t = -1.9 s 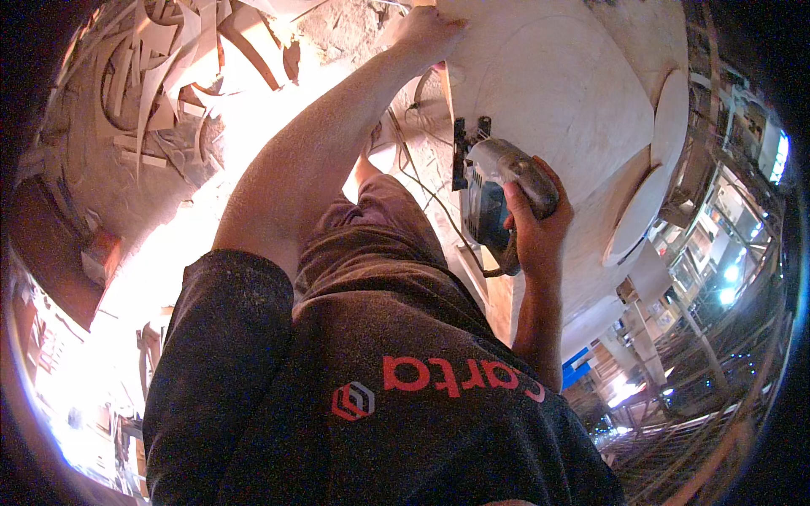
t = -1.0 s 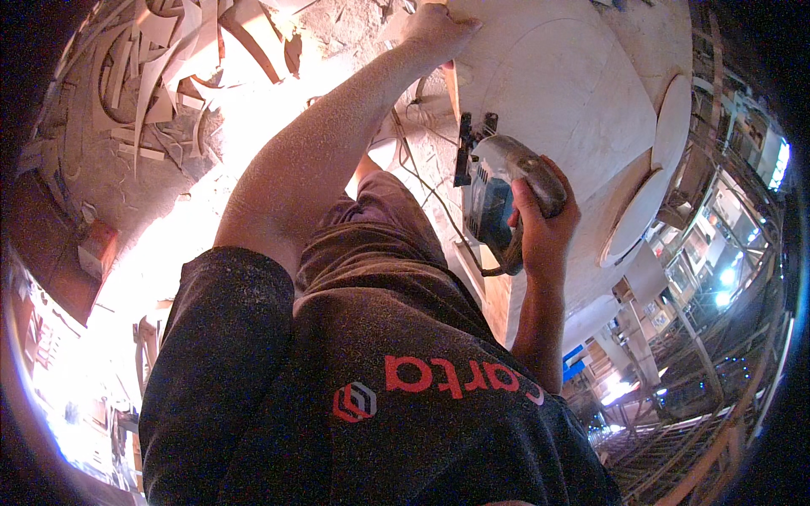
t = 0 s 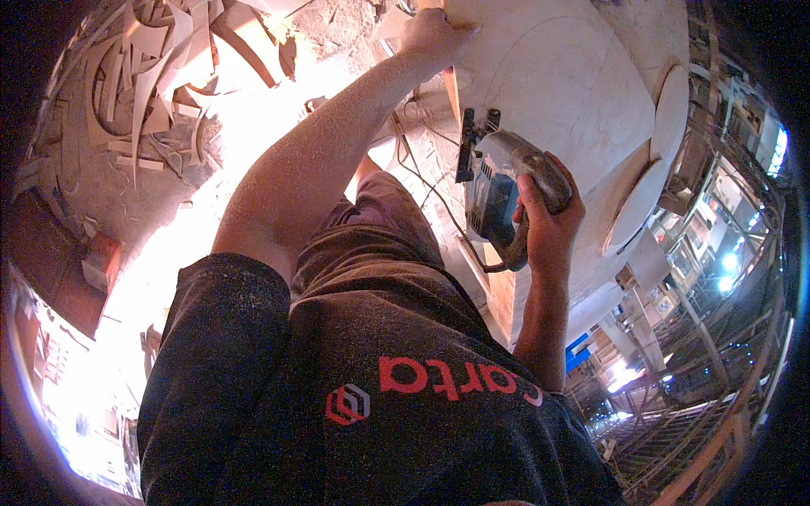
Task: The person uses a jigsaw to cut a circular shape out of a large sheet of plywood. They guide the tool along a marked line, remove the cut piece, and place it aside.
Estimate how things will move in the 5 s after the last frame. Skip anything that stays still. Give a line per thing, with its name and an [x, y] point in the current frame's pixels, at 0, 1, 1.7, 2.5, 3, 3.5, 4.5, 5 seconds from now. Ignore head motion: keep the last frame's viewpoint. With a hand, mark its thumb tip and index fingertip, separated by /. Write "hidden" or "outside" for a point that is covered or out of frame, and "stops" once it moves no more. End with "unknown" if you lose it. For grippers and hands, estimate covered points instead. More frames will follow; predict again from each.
blue-grey corded jigsaw: [506, 185] [509, 177] [510, 170] [512, 161] [502, 151] [479, 167] [512, 200] [517, 199]
marked plywood sheet: [559, 86] [560, 80] [559, 77] [558, 71] [551, 69] [519, 71] [529, 84] [533, 79]
left hand: [477, 30]/[459, 34] [479, 31]/[457, 36] [477, 30]/[457, 36] [480, 33]/[462, 41] [463, 24]/[453, 29] [401, 48]/[396, 51] [418, 79]/[411, 85] [409, 46]/[398, 52]
right hand: [521, 177]/[539, 156] [525, 167]/[543, 148] [530, 161]/[543, 142] [534, 147]/[547, 134] [515, 126]/[526, 117] [470, 158]/[499, 131] [516, 195]/[533, 160] [525, 196]/[542, 166]

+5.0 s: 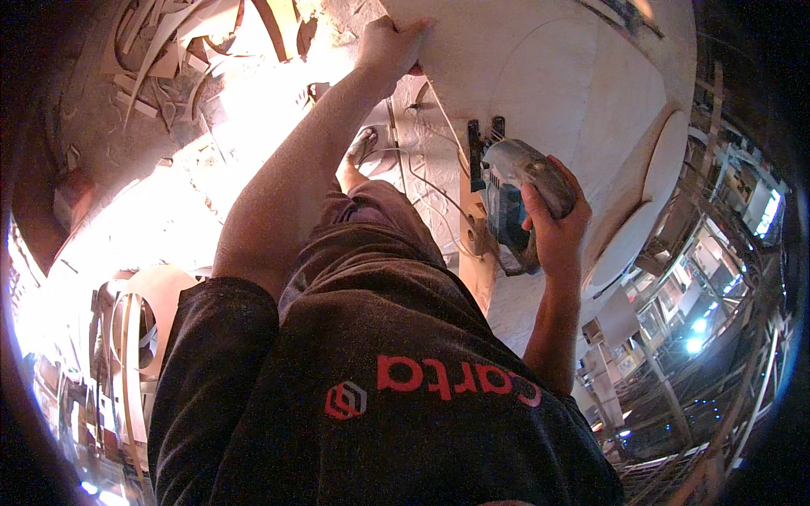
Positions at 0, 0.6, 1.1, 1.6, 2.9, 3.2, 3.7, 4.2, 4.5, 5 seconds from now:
blue-grey corded jigsaw: [514, 190] [514, 188] [514, 186] [516, 181] [519, 166] [522, 161] [523, 154] [524, 149] [525, 144] [524, 136]
marked plywood sheet: [544, 78] [545, 81] [544, 78] [544, 80] [545, 74] [547, 73] [547, 67] [548, 65] [548, 62] [548, 57]
left hand: [431, 21]/[417, 31] [431, 23]/[415, 35] [432, 25]/[415, 35] [432, 28]/[416, 38] [432, 36]/[419, 45] [431, 35]/[417, 47] [430, 36]/[417, 51] [431, 39]/[417, 56] [428, 41]/[416, 59] [432, 40]/[423, 56]
right hand: [524, 185]/[544, 161] [525, 180]/[544, 158] [528, 177]/[549, 156] [534, 168]/[548, 152] [540, 151]/[553, 138] [543, 146]/[551, 135] [545, 141]/[557, 130] [548, 134]/[558, 124] [550, 130]/[557, 123] [551, 116]/[557, 112]

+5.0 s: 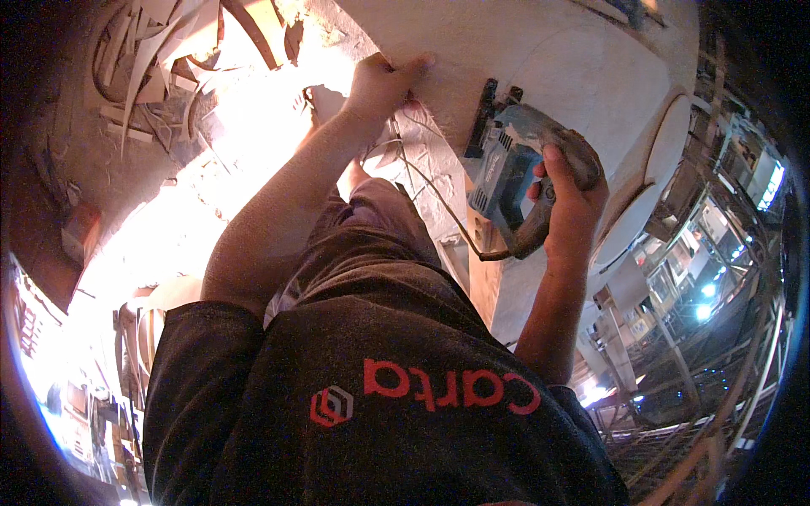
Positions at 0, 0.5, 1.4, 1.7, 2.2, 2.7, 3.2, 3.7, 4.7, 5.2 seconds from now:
blue-grey corded jigsaw: [524, 163] [524, 162] [519, 212] [517, 205] [518, 205] [519, 203] [521, 199] [522, 195] [524, 186] [517, 188]
marked plywood sheet: [548, 68] [545, 66] [532, 114] [530, 107] [530, 109] [530, 108] [530, 106] [531, 105] [534, 102] [555, 123]
left hand: [428, 57]/[420, 70] [405, 7]/[395, 11] [380, 104]/[379, 102] [379, 99]/[378, 99] [379, 101]/[378, 105] [380, 103]/[375, 106] [380, 102]/[376, 107] [382, 102]/[378, 105] [382, 101]/[381, 104] [440, 80]/[407, 55]
right hand: [551, 145]/[557, 135] [553, 135]/[553, 128] [532, 206]/[549, 180] [530, 199]/[548, 174] [533, 198]/[550, 174] [534, 195]/[549, 172] [539, 190]/[552, 169] [541, 185]/[553, 165] [548, 173]/[560, 153] [529, 177]/[547, 158]

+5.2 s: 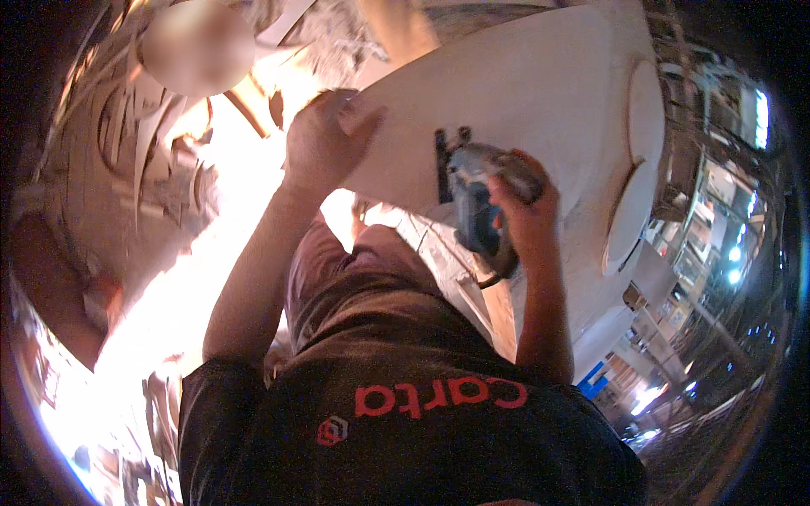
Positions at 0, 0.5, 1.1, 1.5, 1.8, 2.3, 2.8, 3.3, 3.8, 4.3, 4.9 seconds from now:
blue-grey corded jigsaw: [485, 194] [474, 193] [486, 241] [493, 248] [498, 245] [496, 246] [495, 243] [495, 241] [493, 239] [493, 235] [493, 229]
marked plywood sheet: [500, 120] [502, 126] [487, 156] [496, 155] [498, 152] [499, 155] [499, 155] stops
left hand: [383, 113]/[353, 99] [380, 93]/[351, 105] [377, 169]/[357, 186] [403, 186]/[371, 185] [410, 189]/[379, 187] [409, 193]/[378, 190] stops
right hand: [491, 179]/[506, 157] [473, 179]/[494, 154] [481, 246]/[499, 211] [494, 248]/[507, 213] [500, 248]/[514, 214] [500, 248]/[515, 213] [499, 243]/[514, 211] [499, 237]/[513, 208] [499, 233]/[516, 207] [498, 229]/[515, 201] [498, 221]/[518, 193]

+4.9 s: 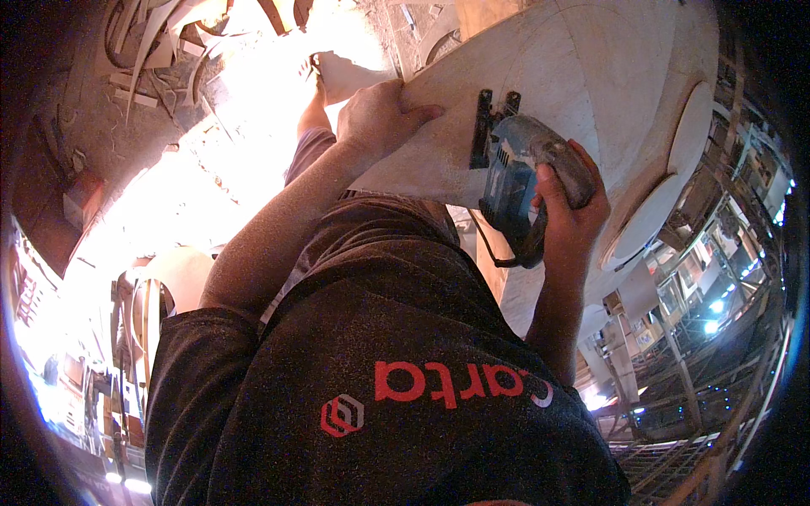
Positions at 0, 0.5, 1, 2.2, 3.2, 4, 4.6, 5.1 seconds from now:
blue-grey corded jigsaw: [528, 175] [527, 169] [529, 164] [532, 153] [536, 144] [512, 126] [507, 133] [517, 114]
marked plywood sheet: [556, 95] [556, 91] [557, 91] [560, 85] [564, 81] [561, 95] [538, 85] [544, 57]
left hand: [441, 114]/[404, 102] [444, 113]/[406, 104] [442, 118]/[404, 110] [447, 122]/[407, 100] [444, 123]/[407, 118] [434, 75]/[403, 81] [404, 106]/[388, 116] [425, 102]/[418, 116]
right hand: [538, 167]/[566, 145] [543, 160]/[568, 140] [548, 156]/[571, 138] [556, 145]/[578, 130] [564, 137]/[583, 124] [525, 104]/[550, 96] [491, 128]/[522, 97] [504, 123]/[531, 93]

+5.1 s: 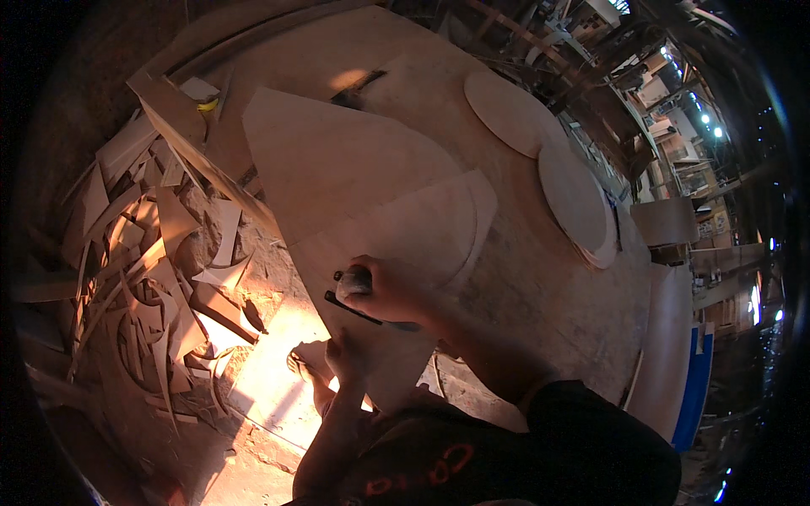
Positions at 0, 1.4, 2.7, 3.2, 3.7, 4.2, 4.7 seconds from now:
blue-grey corded jigsaw: [356, 291] [378, 294] [369, 287] [363, 283] [358, 278] [355, 276] [348, 275]
left hand: [342, 328]/[351, 339] [375, 341]/[366, 333] [379, 341]/[371, 331] [380, 336]/[373, 330] [379, 333]/[372, 328] [380, 342]/[374, 333] [375, 340]/[371, 335]
right hand: [348, 305]/[355, 269] [376, 293]/[376, 259] [364, 282]/[371, 251] [358, 276]/[363, 248] [352, 270]/[358, 242] [349, 266]/[357, 234] [342, 264]/[350, 231]

